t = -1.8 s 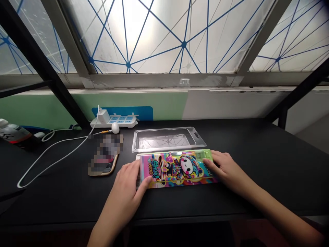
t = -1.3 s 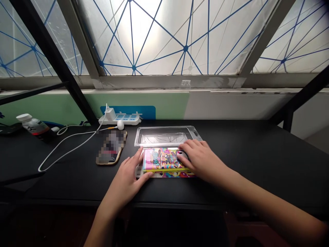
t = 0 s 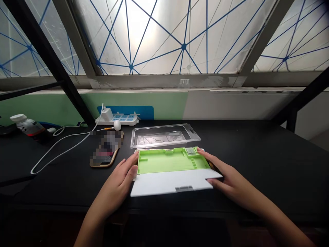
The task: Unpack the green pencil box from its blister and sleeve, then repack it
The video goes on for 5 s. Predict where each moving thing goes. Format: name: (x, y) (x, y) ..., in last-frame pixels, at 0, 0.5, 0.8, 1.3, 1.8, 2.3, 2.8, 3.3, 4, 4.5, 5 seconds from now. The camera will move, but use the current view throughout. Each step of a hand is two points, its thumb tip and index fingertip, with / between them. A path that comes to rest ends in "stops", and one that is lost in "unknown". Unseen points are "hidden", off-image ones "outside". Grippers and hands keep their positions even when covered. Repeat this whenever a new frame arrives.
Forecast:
green cartoon pencil box: (173, 165) (172, 163) (170, 128) (165, 133) (167, 136) (165, 136) (163, 136) (162, 140) (162, 143) (162, 143) (166, 144)
colorful printed backing card: (173, 165) (173, 165) (173, 165) (173, 165) (173, 165) (171, 166) (181, 174) (191, 174) (216, 151) (224, 147) (217, 152)
left hand: (137, 165)/(140, 152) (134, 171)/(136, 150) (143, 134)/(139, 123) (148, 137)/(144, 129) (154, 146)/(151, 134) (164, 146)/(157, 134) (162, 143)/(159, 133) (158, 135)/(158, 137) (160, 143)/(156, 141) (160, 143)/(156, 140) (169, 145)/(167, 138)
right hand: (204, 176)/(199, 150) (200, 172)/(198, 150) (193, 142)/(195, 122) (185, 137)/(184, 124) (182, 146)/(180, 132) (170, 178)/(166, 153) (172, 162)/(178, 158) (182, 152)/(190, 152) (193, 138)/(198, 143) (199, 134)/(202, 137) (190, 136)/(194, 141)

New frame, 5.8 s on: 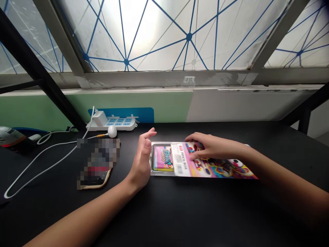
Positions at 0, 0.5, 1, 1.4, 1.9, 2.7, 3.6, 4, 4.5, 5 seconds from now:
green cartoon pencil box: (163, 158) (169, 152) (176, 147) (181, 143) (179, 155) (185, 152) hidden hidden hidden hidden
clear plastic blister tray: (161, 160) (168, 154) (175, 148) (181, 143) (179, 155) (185, 151) hidden hidden (146, 144) (141, 145)
colorful printed backing card: (213, 161) (193, 159) (187, 164) (182, 153) (181, 172) (184, 138) (178, 157) (179, 157) (202, 156) (212, 157)
left hand: (145, 140)/(156, 135) (150, 147)/(146, 132) (146, 141)/(141, 130) (142, 133)/(153, 138) (169, 163)/(173, 152) (172, 163)/(169, 133) (175, 178)/(172, 153) (177, 176)/(167, 144) (177, 178)/(167, 142) (173, 169)/(166, 140)
right hand: (188, 157)/(185, 142) (187, 146)/(187, 136) (195, 152)/(199, 150) (206, 149)/(216, 148) (198, 168)/(197, 169) (203, 159)/(207, 141) (190, 177)/(181, 156) (198, 188)/(183, 158) (219, 174)/(206, 156) (172, 177)/(161, 155)

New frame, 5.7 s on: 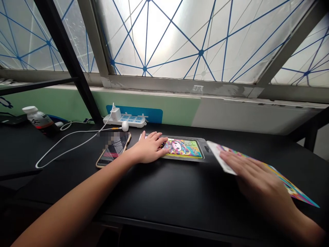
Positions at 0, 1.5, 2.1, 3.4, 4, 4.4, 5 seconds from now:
green cartoon pencil box: (176, 148) (178, 147) (177, 145) (192, 190) (189, 184) (189, 183) (181, 179)
clear plastic blister tray: (179, 149) (186, 145) stops
colorful printed backing card: (257, 172) (184, 186) stops
left hand: (169, 149)/(167, 139) (167, 146)/(168, 138) (166, 144)/(162, 134) (154, 198)/(150, 155) (156, 194)/(155, 166) (153, 186)/(151, 160) (152, 188)/(152, 158)
right hand: (239, 172)/(223, 156) (188, 149)/(190, 143) (190, 149)/(193, 139) (222, 169)/(215, 168) (230, 209)/(223, 186) (219, 179)/(215, 168) (181, 167)/(184, 169)

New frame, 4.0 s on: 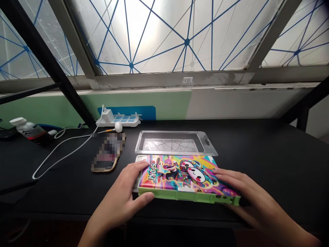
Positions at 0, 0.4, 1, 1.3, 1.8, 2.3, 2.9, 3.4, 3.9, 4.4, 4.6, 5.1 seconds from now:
green cartoon pencil box: (184, 178) (183, 178) (176, 175) (174, 172) (178, 176) (181, 172) (180, 153) (170, 137) (172, 140) (173, 140) (170, 139) (165, 140)
clear plastic blister tray: (175, 143) (175, 143) (175, 143) (175, 143) (175, 143) (175, 143) (175, 143) (175, 143) (174, 137) (176, 138) (173, 136) (166, 137)
colorful printed backing card: (141, 161) (141, 161) (141, 161) (141, 161) (141, 161) (141, 161) (141, 161) (141, 161) (141, 161) (175, 178) (179, 188) (211, 163)
left hand: (151, 191)/(150, 165) (149, 184)/(146, 159) (148, 186)/(146, 157) (148, 184)/(144, 154) (145, 180)/(145, 159) (136, 173)/(144, 159) (153, 169)/(142, 138) (151, 145)/(148, 130) (159, 150)/(153, 134) (172, 146)/(165, 133) (168, 145)/(162, 132) (163, 142)/(157, 140)
right hand: (224, 197)/(216, 177) (213, 170)/(209, 160) (175, 162)/(179, 164) (177, 158)/(180, 160) (220, 228)/(204, 192) (221, 181)/(214, 165) (221, 168)/(218, 149) (195, 147)/(193, 136) (192, 158)/(187, 157) (169, 178)/(167, 161) (174, 167)/(178, 166) (200, 145)/(211, 151)

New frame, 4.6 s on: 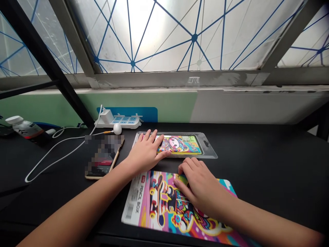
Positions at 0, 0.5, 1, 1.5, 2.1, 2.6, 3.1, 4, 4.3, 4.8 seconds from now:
green cartoon pencil box: (172, 144) (167, 146) (169, 154) (169, 153) (170, 155) (176, 159) (166, 158) hidden hidden hidden
clear plastic blister tray: (176, 145) (167, 147) (172, 157) (178, 156) (178, 158) (203, 170) (163, 168) hidden hidden hidden
colorful printed backing card: (181, 206) (220, 178) (241, 166) (249, 164) (244, 170) (239, 168) (224, 165) (190, 160) (188, 161) (183, 149)
left hand: (170, 152)/(163, 136) (164, 148)/(158, 145) (165, 154)/(160, 148) (166, 155)/(160, 148) (169, 157)/(164, 149) (155, 130)/(161, 137) (131, 123)/(147, 128) (152, 144)/(152, 129) (152, 141)/(149, 131) (145, 127)/(151, 132)
right hand: (175, 178)/(180, 177) (206, 154)/(219, 160) (203, 147)/(205, 152) (210, 145)/(213, 149) (203, 146)/(206, 147) (207, 149)/(209, 150) (194, 155)/(192, 142) (201, 146)/(200, 144) (195, 150)/(199, 151) (201, 145)/(205, 140)

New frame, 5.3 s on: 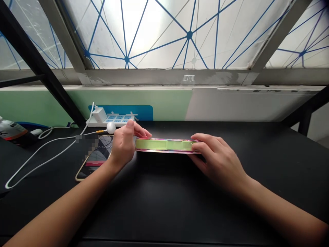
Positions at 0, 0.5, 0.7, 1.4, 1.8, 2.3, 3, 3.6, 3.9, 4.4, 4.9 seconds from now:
green cartoon pencil box: (166, 145) (171, 153) (171, 152) (178, 146) (176, 154) hidden hidden hidden hidden (158, 152) hidden
clear plastic blister tray: (166, 145) (171, 153) (171, 152) (178, 146) (176, 155) hidden hidden hidden hidden (156, 152) (132, 141)
colorful printed backing card: (167, 152) (172, 167) (172, 167) (180, 139) (173, 144) (174, 150) (176, 150) (174, 149) (174, 149) (202, 151) (197, 145)
left hand: (130, 119)/(146, 137) (167, 161)/(165, 145) (166, 162)/(165, 144) (164, 148)/(165, 131) (166, 157)/(166, 149) (172, 167)/(167, 140) (166, 166)/(165, 137) (166, 167)/(162, 135) (166, 166)/(162, 136) (168, 168)/(164, 138) (170, 162)/(163, 134)
right hand: (193, 151)/(191, 151) (180, 170)/(175, 154) (184, 162)/(181, 147) (195, 153)/(201, 142) (191, 157)/(185, 147) (180, 173)/(172, 150) (159, 176)/(153, 149) (166, 176)/(155, 147) (177, 174)/(165, 147) (205, 170)/(197, 150) (166, 157)/(157, 141)

